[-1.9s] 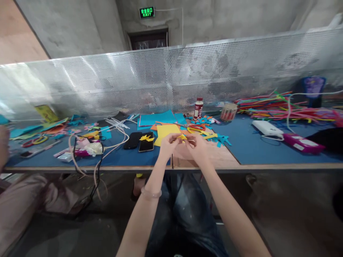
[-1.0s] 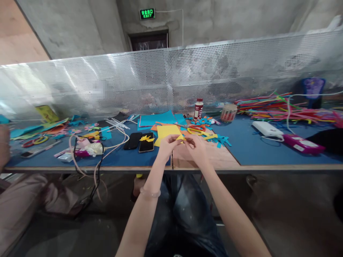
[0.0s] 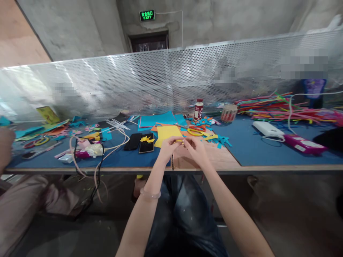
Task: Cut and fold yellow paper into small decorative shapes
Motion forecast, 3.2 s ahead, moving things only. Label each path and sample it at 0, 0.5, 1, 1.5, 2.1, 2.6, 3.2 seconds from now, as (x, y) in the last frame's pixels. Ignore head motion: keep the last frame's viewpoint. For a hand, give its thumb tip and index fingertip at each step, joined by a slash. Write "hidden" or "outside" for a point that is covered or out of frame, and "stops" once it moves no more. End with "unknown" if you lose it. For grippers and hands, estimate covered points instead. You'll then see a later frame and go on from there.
left hand: (182, 143)/(184, 139) (184, 144)/(186, 139) (183, 142)/(178, 133) (185, 143)/(178, 132) (182, 141)/(181, 142) (181, 140)/(182, 137) (180, 140)/(182, 137)

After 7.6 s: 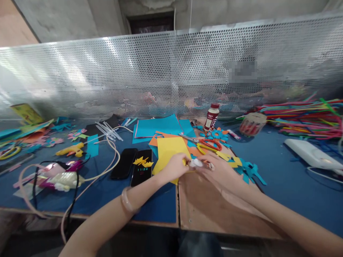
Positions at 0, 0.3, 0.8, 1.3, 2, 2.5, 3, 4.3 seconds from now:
small folded yellow paper: (188, 163) (187, 165) hidden hidden hidden hidden (159, 187) (187, 169)
white earbud case: (197, 163) (196, 168) (195, 169) (195, 170) (197, 175) (196, 175) (199, 177) (197, 171)
white earbud: (211, 167) (211, 167) (197, 168) (197, 171) hidden hidden hidden hidden
left hand: (194, 167)/(190, 165) (188, 168)/(188, 166) (187, 170)/(189, 169) (189, 171)/(190, 168) unknown
right hand: (201, 167)/(197, 163) (209, 164)/(205, 163) (201, 170)/(199, 172) (196, 165)/(194, 165) (203, 160)/(199, 160) (200, 168)/(192, 165) (204, 170)/(193, 164) (198, 163)/(199, 163)

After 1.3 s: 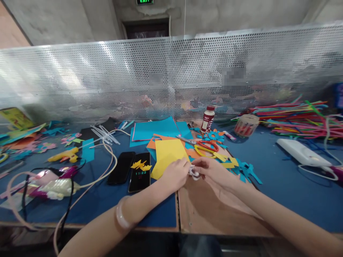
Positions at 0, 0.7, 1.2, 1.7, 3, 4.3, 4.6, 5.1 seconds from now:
small folded yellow paper: hidden hidden hidden (159, 190) (186, 171) hidden hidden hidden
white earbud case: (194, 172) (196, 177) (195, 176) (198, 179) (196, 172) (150, 147) stops
thick cream charging cable: (107, 173) (107, 173) (107, 173) (107, 173) (107, 173) (112, 162) (109, 162) (101, 158)
thin pinkish-white cable: (108, 166) (108, 166) (108, 166) (108, 166) (108, 166) (109, 161) (107, 162) (94, 163)
right hand: (194, 167)/(192, 167) (201, 161)/(197, 161) (199, 169)/(190, 166) (203, 171)/(192, 166) (196, 164)/(197, 164) (135, 140)/(135, 139) (108, 135)/(109, 142) (120, 107)/(105, 118)

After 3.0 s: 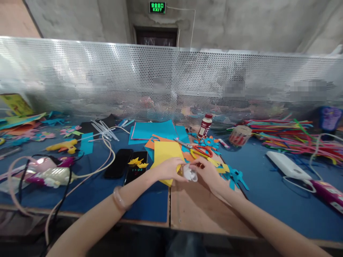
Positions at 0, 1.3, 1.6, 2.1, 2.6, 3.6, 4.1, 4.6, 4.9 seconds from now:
white earbud case: (190, 173) (148, 146) (148, 146) (148, 146) (148, 146) (148, 146) (148, 146) (150, 147) (148, 144)
thick cream charging cable: (107, 166) (112, 156) (111, 156) (113, 150) (139, 150) (148, 172) (202, 183) (121, 209) (119, 207)
thin pinkish-white cable: (107, 158) (107, 155) (106, 156) (99, 152) (128, 140) (137, 147) (122, 139) stops
left hand: (189, 184)/(189, 169) (110, 136)/(110, 138) (104, 124)/(105, 128) (120, 126)/(119, 126) (141, 162)/(137, 163) (137, 156)/(135, 157) (124, 143)/(122, 142) (152, 146)/(147, 147) (150, 140)/(145, 145)
right hand: (190, 166)/(191, 166) (135, 138)/(135, 137) (109, 131)/(109, 137) (125, 105)/(110, 114) (135, 108)/(130, 109) (164, 89)/(160, 92) (189, 147)/(195, 145) (163, 133)/(165, 133) (157, 129)/(159, 127)

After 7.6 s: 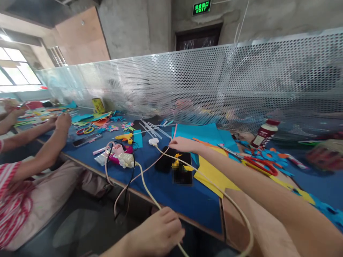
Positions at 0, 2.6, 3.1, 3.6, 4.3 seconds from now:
small folded yellow paper: hidden hidden hidden (222, 157) (227, 164)
thick cream charging cable: (236, 207) (146, 191) stops
yellow paper sheet: (213, 174) (220, 172) (223, 170) (223, 177) (223, 177)
right hand: (169, 147)/(173, 150) (238, 189)/(232, 189) (225, 191)/(218, 187) (229, 159)/(224, 157) (237, 166)/(232, 157)

